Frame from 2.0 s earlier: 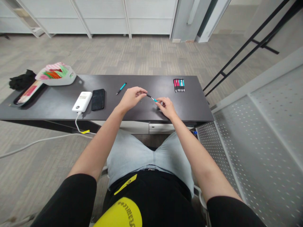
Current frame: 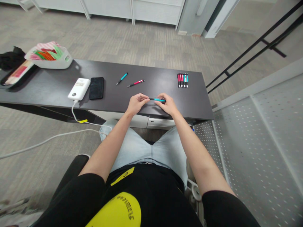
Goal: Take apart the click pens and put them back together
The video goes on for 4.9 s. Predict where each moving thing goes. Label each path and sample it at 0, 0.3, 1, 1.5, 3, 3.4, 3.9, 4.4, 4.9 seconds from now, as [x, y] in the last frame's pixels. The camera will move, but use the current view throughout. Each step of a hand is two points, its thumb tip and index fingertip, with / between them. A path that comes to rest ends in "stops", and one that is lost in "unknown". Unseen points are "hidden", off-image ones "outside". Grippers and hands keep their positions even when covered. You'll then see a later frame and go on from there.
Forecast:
left hand: [150, 100]/[148, 99] [150, 100]/[148, 99] [151, 100]/[148, 99] [151, 100]/[148, 99] [144, 93]/[144, 94] [149, 95]/[147, 93] [149, 96]/[147, 95] [149, 98]/[148, 97] [150, 99]/[149, 98]

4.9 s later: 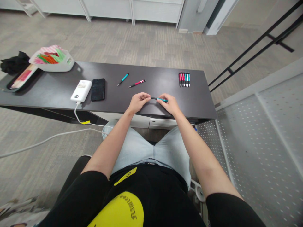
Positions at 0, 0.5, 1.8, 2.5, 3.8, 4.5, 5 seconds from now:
teal click pen: [158, 99] [158, 99] [157, 100] [157, 100] [162, 96] [169, 94] [170, 97]
right hand: [155, 99]/[159, 101] [156, 100]/[159, 103] [155, 100]/[157, 103] [154, 100]/[156, 103] [164, 92]/[171, 89] [172, 89]/[178, 88] [170, 89]/[176, 88]

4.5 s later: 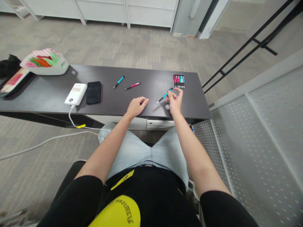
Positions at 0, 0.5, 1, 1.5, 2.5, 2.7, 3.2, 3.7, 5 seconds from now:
teal click pen: [165, 96] [165, 98] [191, 82] [185, 83] stops
red click pen: [133, 86] [133, 86] [133, 86] [133, 86] [133, 86] [133, 86] [146, 90] [152, 97] [125, 83]
left hand: [149, 100]/[148, 105] [148, 101]/[148, 104] [149, 106]/[148, 100] [151, 106]/[148, 97] [144, 95]/[141, 88] [132, 89]/[129, 85] [139, 93]/[139, 95] [147, 100]/[145, 100] [118, 86]/[117, 85]
right hand: [167, 91]/[173, 90] [166, 91]/[171, 89] [189, 78]/[190, 79] [184, 79]/[184, 80] [188, 89]/[187, 87] [182, 95]/[181, 95] [157, 94]/[158, 92] [157, 91]/[160, 91] [151, 100]/[151, 98]

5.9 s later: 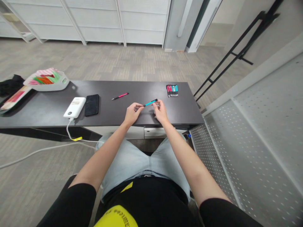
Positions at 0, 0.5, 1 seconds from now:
left hand: [142, 107]/[142, 108] [145, 109]/[144, 108] [140, 101]/[141, 104]
right hand: [151, 102]/[154, 102] [153, 101]/[157, 103] [145, 108]/[147, 113]

